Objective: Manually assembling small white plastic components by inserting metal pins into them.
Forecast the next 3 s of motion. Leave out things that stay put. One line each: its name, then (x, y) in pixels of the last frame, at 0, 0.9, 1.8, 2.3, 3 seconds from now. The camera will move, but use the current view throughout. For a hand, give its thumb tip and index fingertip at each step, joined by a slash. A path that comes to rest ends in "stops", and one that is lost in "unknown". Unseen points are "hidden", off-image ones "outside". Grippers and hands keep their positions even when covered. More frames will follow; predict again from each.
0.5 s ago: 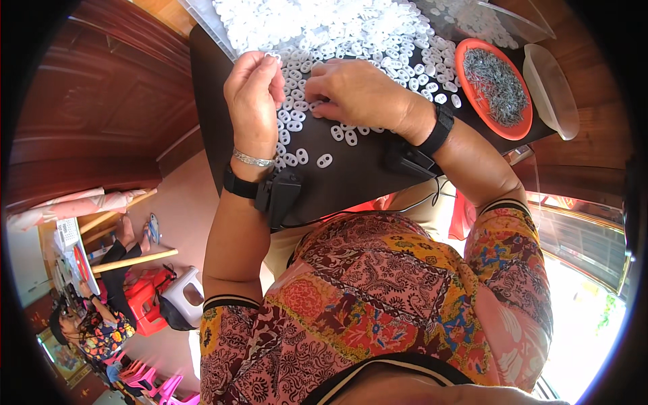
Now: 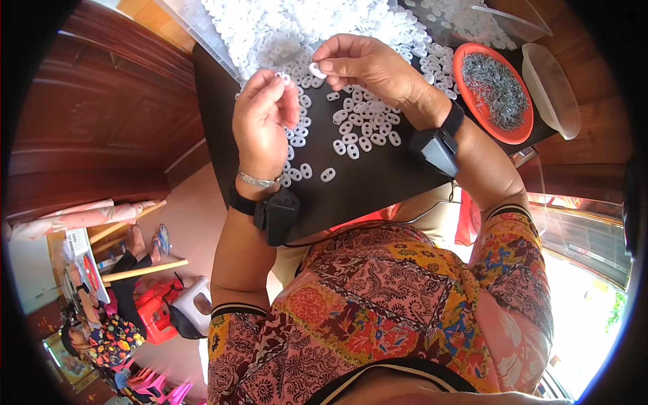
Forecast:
white oval plastic piece with metal pins: (283, 78) (289, 83) (286, 81) (297, 84) (299, 86)
white oval two-hole plastic piece: (318, 70) (297, 79) (299, 78) (305, 66) (303, 73)
left hand: (274, 77)/(287, 85) (276, 82)/(290, 87) (274, 81)/(291, 87) (293, 83)/(299, 91) (297, 87)/(302, 97)
right hand: (320, 66)/(314, 61) (309, 83)/(296, 77) (311, 83)/(296, 73) (317, 72)/(305, 60) (313, 78)/(305, 67)

